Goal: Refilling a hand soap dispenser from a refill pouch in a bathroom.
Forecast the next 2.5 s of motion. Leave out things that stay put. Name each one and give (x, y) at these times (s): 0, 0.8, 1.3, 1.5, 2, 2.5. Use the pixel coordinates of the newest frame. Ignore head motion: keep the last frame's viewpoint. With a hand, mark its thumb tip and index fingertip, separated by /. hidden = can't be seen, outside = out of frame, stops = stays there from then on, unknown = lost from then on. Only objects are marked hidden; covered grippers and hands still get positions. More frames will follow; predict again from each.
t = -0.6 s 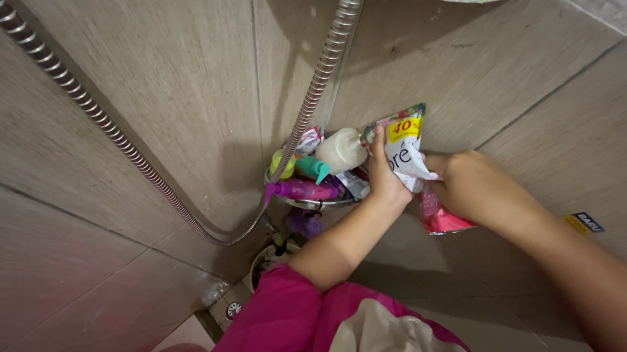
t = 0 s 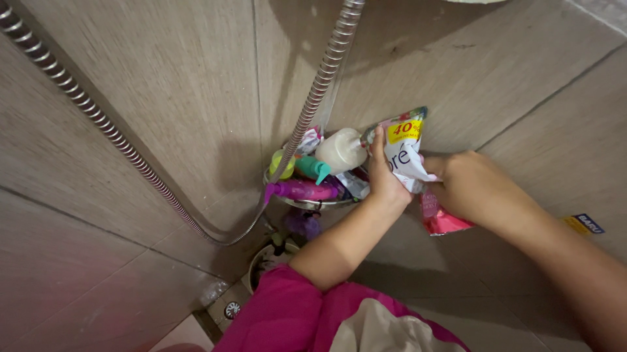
left hand: (377, 129)/(394, 129) (374, 131)/(391, 131) (371, 133)/(389, 133) (371, 134)/(391, 135) (364, 133)/(399, 140) (380, 129)/(402, 137)

